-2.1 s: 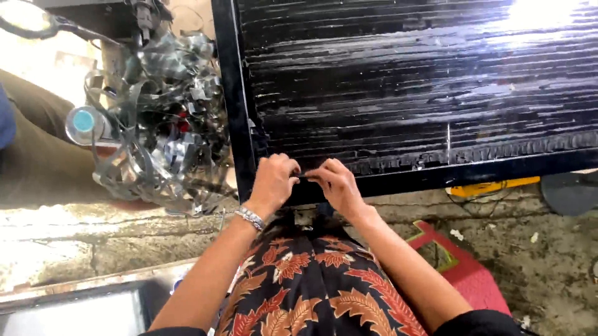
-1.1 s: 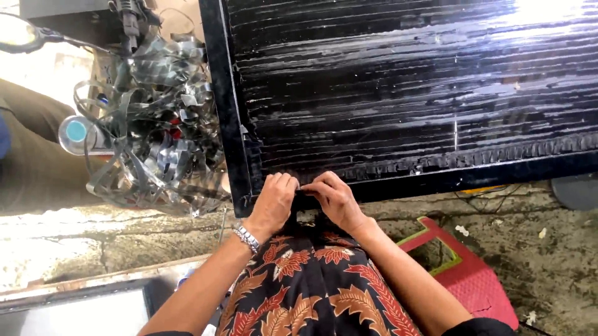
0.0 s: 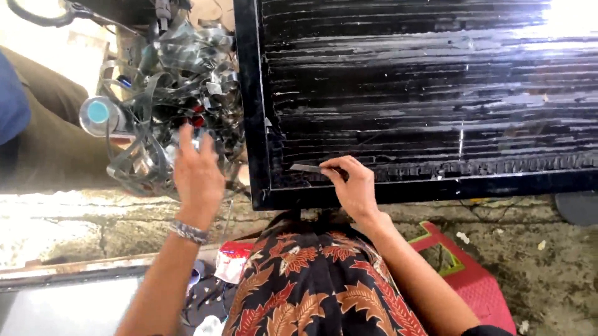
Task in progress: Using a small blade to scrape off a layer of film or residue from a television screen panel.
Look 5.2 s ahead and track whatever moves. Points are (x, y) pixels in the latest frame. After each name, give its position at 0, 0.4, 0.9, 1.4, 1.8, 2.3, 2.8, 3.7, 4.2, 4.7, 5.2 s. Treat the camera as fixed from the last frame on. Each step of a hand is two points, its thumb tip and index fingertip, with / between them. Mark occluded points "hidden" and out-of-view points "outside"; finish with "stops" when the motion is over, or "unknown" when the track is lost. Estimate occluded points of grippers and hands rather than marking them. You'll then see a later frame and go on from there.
small metal blade: (307, 168) (305, 171) (303, 172) (303, 176) (304, 177) (307, 182) (307, 187) (292, 170) stops
left hand: (220, 156)/(219, 140) (297, 164)/(295, 165) (299, 167)/(295, 168) (302, 169)/(294, 173) (302, 184)/(295, 175) (292, 190)/(299, 181) (293, 194)/(301, 190) (245, 156)/(245, 145) (288, 167)/(285, 166) (288, 169)/(282, 170) (284, 170)/(280, 169)
right hand: (324, 167)/(323, 164) (314, 170)/(315, 166) (314, 171)/(314, 172) (314, 177)/(313, 176) (315, 175)/(312, 173) (315, 182)/(313, 182) (317, 188)/(312, 188) (308, 169)/(307, 167) (302, 170)/(300, 166) (300, 172)/(298, 170) (300, 173)/(299, 172)

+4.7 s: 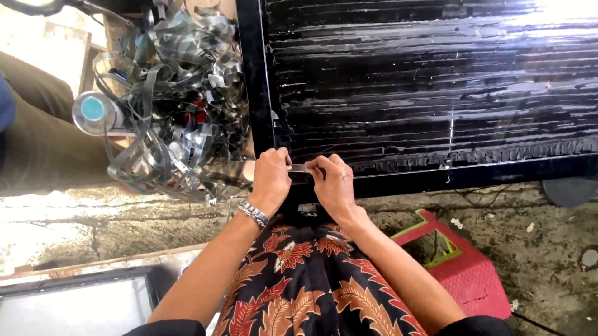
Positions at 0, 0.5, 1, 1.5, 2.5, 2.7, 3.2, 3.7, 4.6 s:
small metal blade: (299, 168) (298, 166) (298, 170) (300, 174) (305, 177) (313, 172) (293, 156) (297, 148) (296, 117)
left hand: (295, 165)/(289, 167) (291, 166)/(286, 166) (290, 171)/(286, 169) (294, 179)/(291, 173) (301, 180)/(300, 178) (308, 173)/(308, 170) (286, 166)/(290, 159) (282, 179)/(280, 177) (263, 136)/(255, 112)
right hand: (310, 168)/(309, 166) (310, 169)/(309, 168) (314, 171)/(310, 171) (314, 175)/(310, 173) (314, 177)/(311, 177) (320, 168)/(317, 167) (314, 153)/(313, 153) (315, 162)/(315, 162) (307, 121)/(305, 115)

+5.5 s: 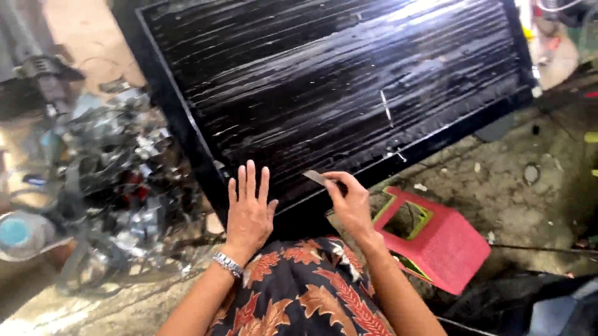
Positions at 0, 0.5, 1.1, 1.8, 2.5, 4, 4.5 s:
small metal blade: (317, 177) (264, 155) (246, 164) (277, 171) (259, 159) (241, 169) (239, 169)
left hand: (277, 200)/(265, 169) (230, 196)/(197, 183) (225, 196)/(193, 188) (268, 171)/(269, 157) (256, 150)/(258, 148) (237, 162)/(238, 159) (235, 164)/(236, 160)
right hand: (327, 183)/(323, 176) (275, 152)/(263, 149) (255, 165)/(248, 162) (283, 174)/(285, 170) (266, 166)/(269, 164) (249, 179)/(248, 175) (246, 179)/(247, 177)

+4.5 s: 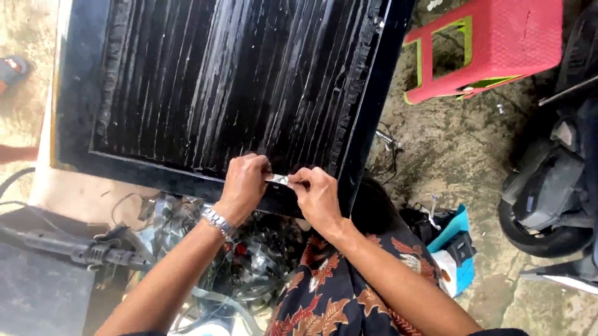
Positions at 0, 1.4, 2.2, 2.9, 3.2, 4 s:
small metal blade: (278, 179) (274, 228) (272, 177) (271, 179) (271, 181) (277, 186)
left hand: (272, 177)/(270, 173) (271, 232)/(276, 227) (265, 174)/(259, 165) (263, 174)/(258, 171) (262, 179)/(257, 173) (268, 186)/(266, 183)
right hand: (292, 183)/(291, 180) (290, 229)/(282, 225) (286, 182)/(285, 176) (282, 185)/(281, 181) (282, 186)/(280, 183) (283, 190)/(282, 187)

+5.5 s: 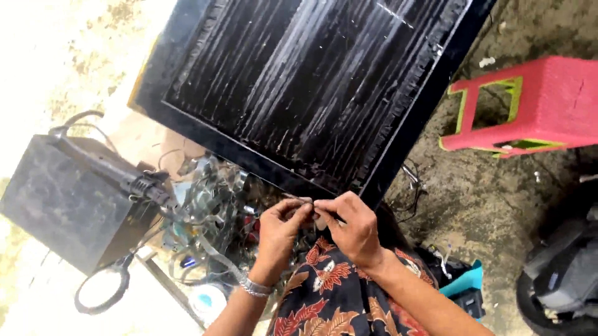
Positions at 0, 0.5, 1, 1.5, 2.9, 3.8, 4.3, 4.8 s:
small metal blade: (303, 201) (302, 206) (328, 168) (326, 166) (320, 172) (322, 179) (310, 204) (320, 183)
left hand: (313, 205)/(311, 203) (307, 207)/(309, 211) (248, 215)/(241, 216) (318, 158)/(318, 154) (310, 169)/(309, 165) (314, 182)/(315, 177) (300, 208)/(300, 203) (293, 240)/(294, 235)
right hand: (317, 208)/(316, 204) (318, 208)/(316, 206) (341, 176)/(342, 172) (335, 169)/(334, 164) (329, 174)/(326, 171) (328, 181)/(327, 175) (316, 206)/(313, 201) (347, 191)/(344, 188)

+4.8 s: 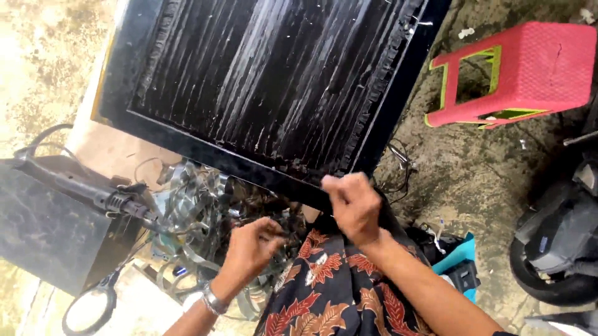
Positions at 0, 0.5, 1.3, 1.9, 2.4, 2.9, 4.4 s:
small metal blade: (303, 181) (311, 160) (313, 167) (312, 173) (316, 184) (303, 211) (323, 173)
left hand: (282, 241)/(282, 235) (301, 161)/(298, 153) (298, 166)/(296, 159) (302, 177)/(304, 167) (307, 181)/(308, 178) (297, 219)/(299, 210) (312, 165)/(312, 163)
right hand: (329, 188)/(326, 185) (323, 162)/(324, 158) (325, 171)/(320, 167) (324, 181)/(320, 174) (323, 186)/(321, 181) (318, 218)/(314, 214) (333, 175)/(332, 172)

